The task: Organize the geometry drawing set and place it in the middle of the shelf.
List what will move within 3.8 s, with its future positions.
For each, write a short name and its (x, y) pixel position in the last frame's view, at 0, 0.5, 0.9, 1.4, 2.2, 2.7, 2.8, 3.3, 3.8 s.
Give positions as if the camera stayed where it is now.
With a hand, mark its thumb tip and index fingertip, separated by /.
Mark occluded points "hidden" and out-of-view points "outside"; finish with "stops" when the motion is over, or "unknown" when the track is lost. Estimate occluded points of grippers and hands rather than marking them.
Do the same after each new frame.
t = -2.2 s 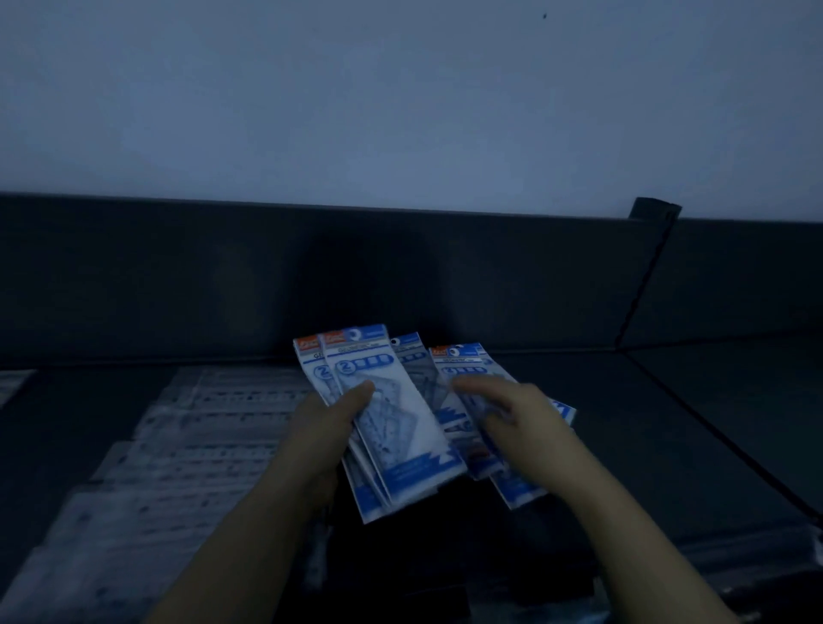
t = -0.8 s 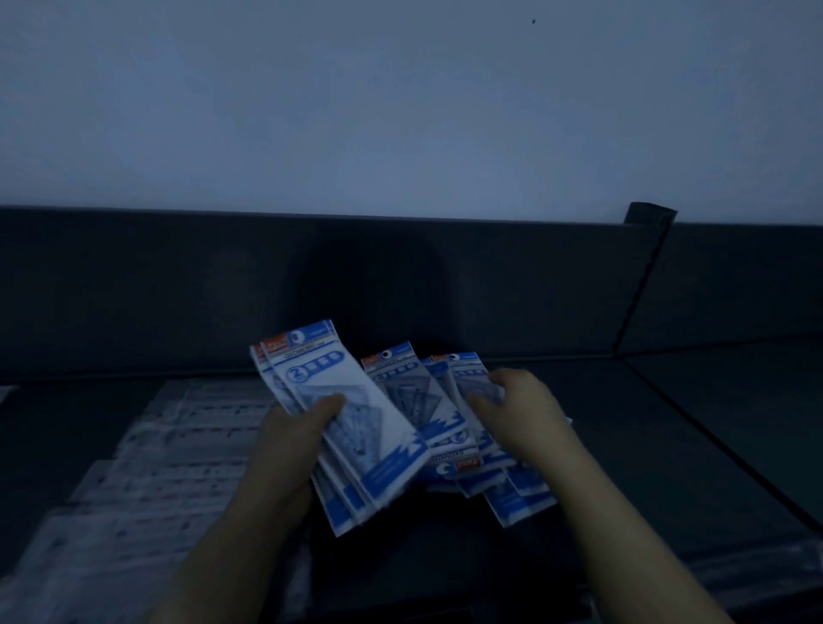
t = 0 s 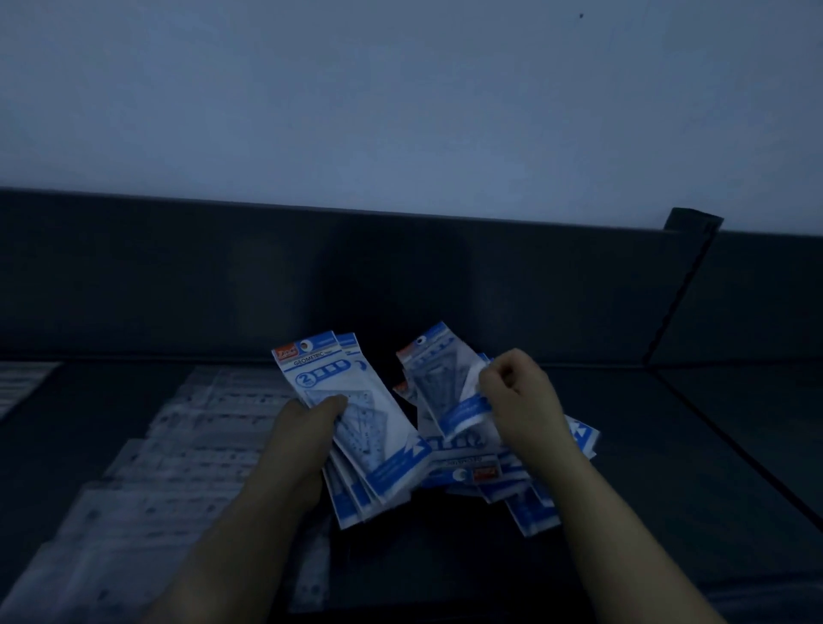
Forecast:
stack of blue-white geometry set packets: (351, 427) (375, 436) (351, 433) (362, 441) (381, 467) (342, 445) (344, 443) (374, 442) (407, 428)
blue-white geometry set packet: (446, 378) (388, 421) (342, 422) hidden hidden hidden hidden hidden hidden
blue-white geometry set packet: (457, 444) (457, 444) (451, 413) (432, 435) (408, 446) (350, 432) (351, 430) hidden hidden
blue-white geometry set packet: hidden hidden hidden hidden hidden (449, 416) (448, 418) (398, 427) (420, 414)
blue-white geometry set packet: hidden hidden hidden hidden hidden hidden hidden (457, 390) (471, 404)
left hand: (349, 393)/(348, 389) (381, 391)/(384, 386) (346, 400)/(347, 399) (375, 394)/(369, 398) (350, 383)/(366, 403) (342, 406)/(337, 397) (340, 404)/(334, 393) (383, 393)/(376, 384) (405, 386)/(399, 377)
right hand: (483, 369)/(487, 385) (425, 437)/(437, 442) (449, 414)/(486, 408) (458, 406)/(453, 393) (408, 417)/(408, 388) (441, 422)/(477, 408) (455, 403)/(469, 410) (427, 404)/(430, 413) (478, 403)/(498, 406)

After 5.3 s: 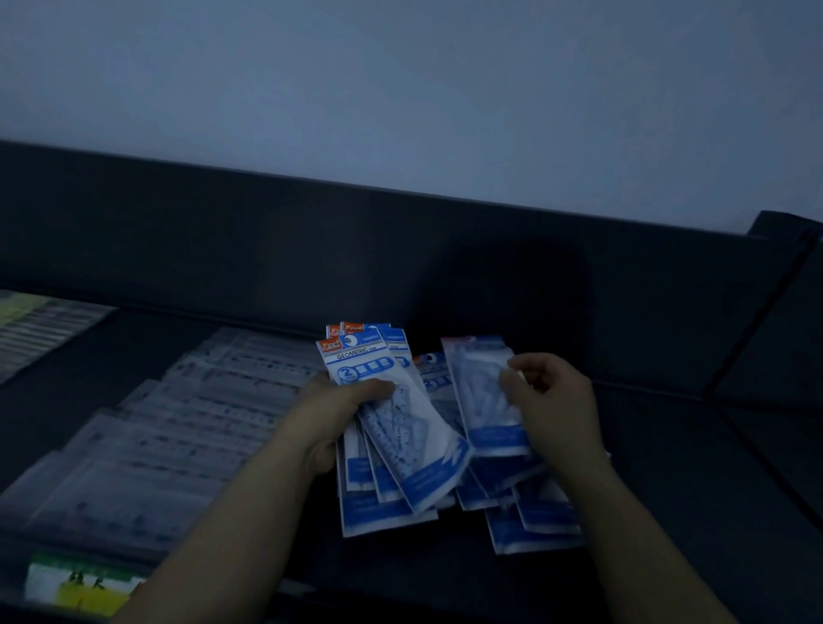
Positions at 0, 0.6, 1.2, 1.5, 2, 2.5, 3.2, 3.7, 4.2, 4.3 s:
stack of blue-white geometry set packets: (390, 430) (388, 426) (394, 428) (353, 397) (350, 398) (350, 393) (493, 404) (508, 374) (518, 422) (522, 420)
loose pile of geometry set packets: (514, 470) (514, 470) (514, 470) (510, 452) (515, 448) (551, 453) (743, 470) stops
blue-white geometry set packet: (489, 396) (405, 416) hidden hidden hidden hidden hidden hidden hidden hidden
blue-white geometry set packet: hidden (464, 413) (423, 407) (376, 379) (373, 374) (374, 372) (521, 387) hidden hidden hidden
left hand: (397, 391)/(385, 378) (384, 388)/(377, 375) (410, 383)/(400, 372) (365, 357)/(349, 349) (351, 353)/(336, 348) (351, 350)/(337, 347) (499, 366)/(462, 351) (485, 355)/(436, 322) (488, 448)/(470, 389) (495, 455)/(481, 387)
right hand: (506, 369)/(507, 363) (445, 423)/(481, 383) (428, 391)/(441, 370) (426, 429)/(453, 377) (427, 443)/(421, 395) (442, 469)/(439, 407) (598, 400)/(593, 379) (547, 427)/(537, 379) (567, 464)/(579, 373) (561, 468)/(579, 388)

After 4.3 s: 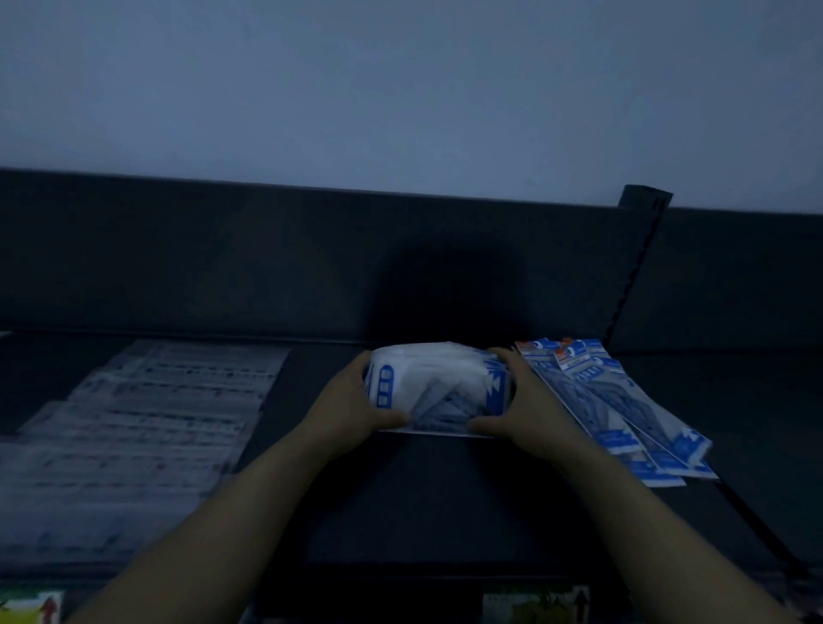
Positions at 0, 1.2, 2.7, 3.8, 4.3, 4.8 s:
stack of blue-white geometry set packets: (437, 390) (431, 355) (457, 404) (444, 390) stops
loose pile of geometry set packets: (612, 410) (612, 410) (628, 406) (649, 389) stops
blue-white geometry set packet: hidden hidden hidden (626, 412) (642, 429) (619, 400)
left hand: (412, 424)/(396, 365) (447, 375)/(432, 332) (457, 382)/(448, 358) (502, 360)/(507, 368) (488, 364)/(506, 365) (507, 378)/(529, 380)
right hand: (470, 427)/(483, 354) (454, 375)/(460, 330) (545, 381)/(555, 360) (577, 397)/(612, 408) (611, 406)/(643, 383) (627, 388)/(632, 373)

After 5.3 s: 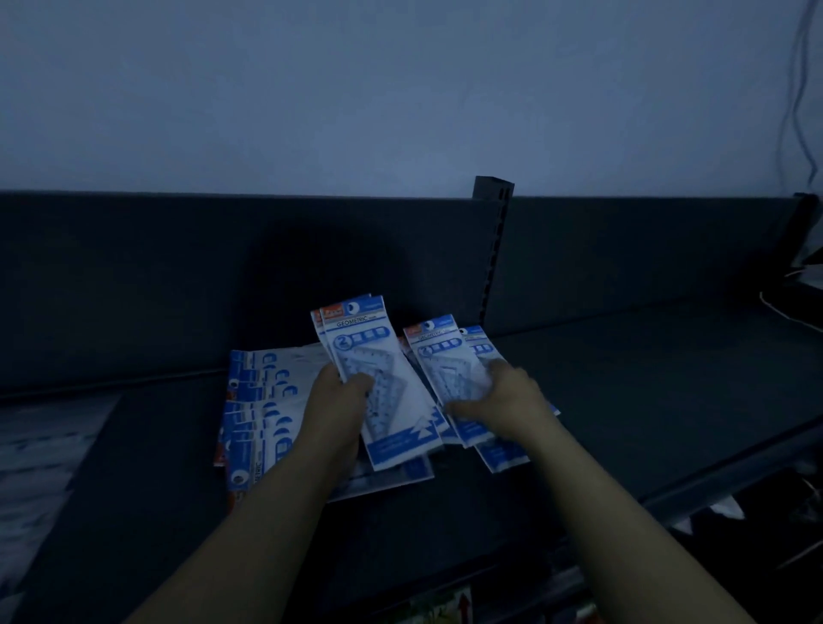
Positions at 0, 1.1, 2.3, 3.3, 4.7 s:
stack of blue-white geometry set packets: (379, 382) (385, 386) (395, 402) (387, 394) (380, 393)
blue-white geometry set packet: (454, 380) (393, 388) hidden hidden hidden
blue-white geometry set packet: hidden (465, 358) (395, 396) hidden hidden
blue-white geometry set packet: hidden hidden (432, 370) (389, 386) hidden
blue-white geometry set packet: hidden hidden (474, 358) (447, 346) (387, 380)
left hand: (368, 375)/(373, 362) (377, 381)/(370, 361) (390, 379)/(386, 367) (374, 365)/(370, 358) (386, 368)/(356, 355)
right hand: (444, 407)/(482, 369) (485, 358)/(480, 370) (426, 386)/(442, 369) (467, 361)/(465, 351) (473, 408)/(500, 395)

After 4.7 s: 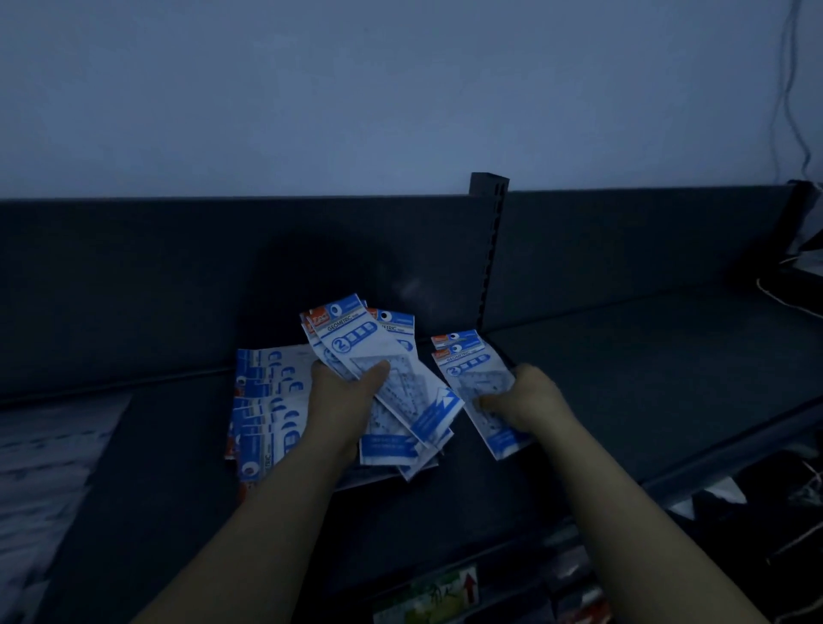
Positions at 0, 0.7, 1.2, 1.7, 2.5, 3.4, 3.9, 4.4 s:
stack of blue-white geometry set packets: (383, 386) (389, 388) (389, 387) (393, 389) (322, 406) (307, 501) (352, 473) (359, 495)
blue-white geometry set packet: (486, 399) (436, 371) (409, 379) (410, 379) hidden hidden hidden hidden
blue-white geometry set packet: (460, 342) (460, 342) (465, 372) (439, 342) (320, 407) hidden hidden hidden
left hand: (389, 361)/(359, 350) (404, 363)/(379, 347) (394, 364)/(361, 343) (397, 362)/(377, 347) (266, 373)/(242, 349) (270, 513)/(248, 475) (326, 464)/(271, 386) (326, 448)/(313, 399)
right hand: (474, 398)/(501, 386) (451, 359)/(449, 373) (479, 389)/(493, 389) (476, 358)/(473, 365) (358, 443)/(343, 374) (340, 510)/(354, 445) (374, 486)/(391, 361) (371, 411)/(361, 370)

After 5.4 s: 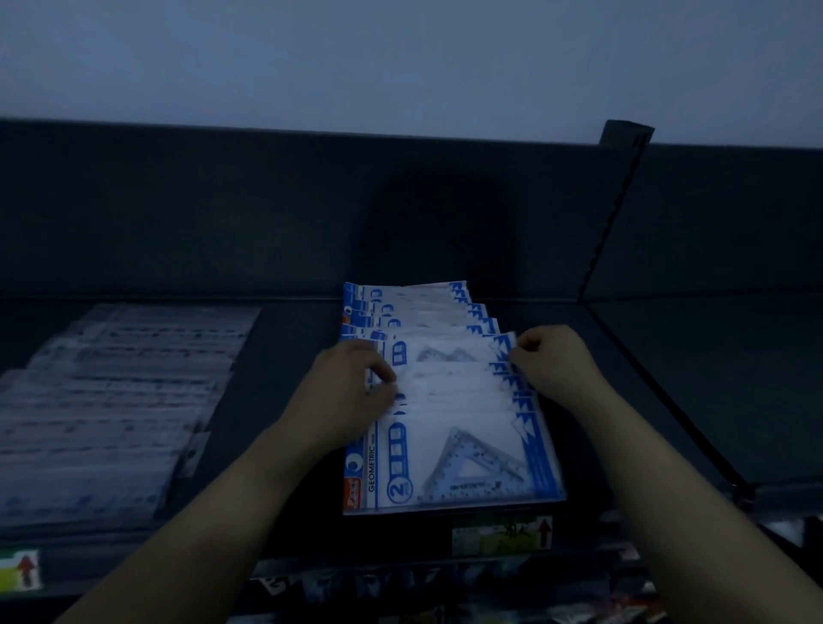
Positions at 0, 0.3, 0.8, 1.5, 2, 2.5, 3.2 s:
stack of blue-white geometry set packets: (418, 324) (417, 325) (441, 328) (445, 325) stops
stack of blue-white geometry set packets: (450, 440) (450, 440) (450, 440) (487, 436) (481, 432) (480, 432) (475, 428)
left hand: (400, 381)/(393, 371) (396, 318)/(365, 301) (406, 320)/(394, 320) (484, 446)/(432, 352) (466, 392)/(425, 319) (481, 385)/(448, 336) (417, 342)/(404, 327)
right hand: (513, 350)/(511, 357) (493, 314)/(504, 301) (494, 315)/(495, 299) (512, 387)/(505, 359) (518, 357)/(517, 323) (506, 356)/(493, 343) (461, 342)/(461, 308)

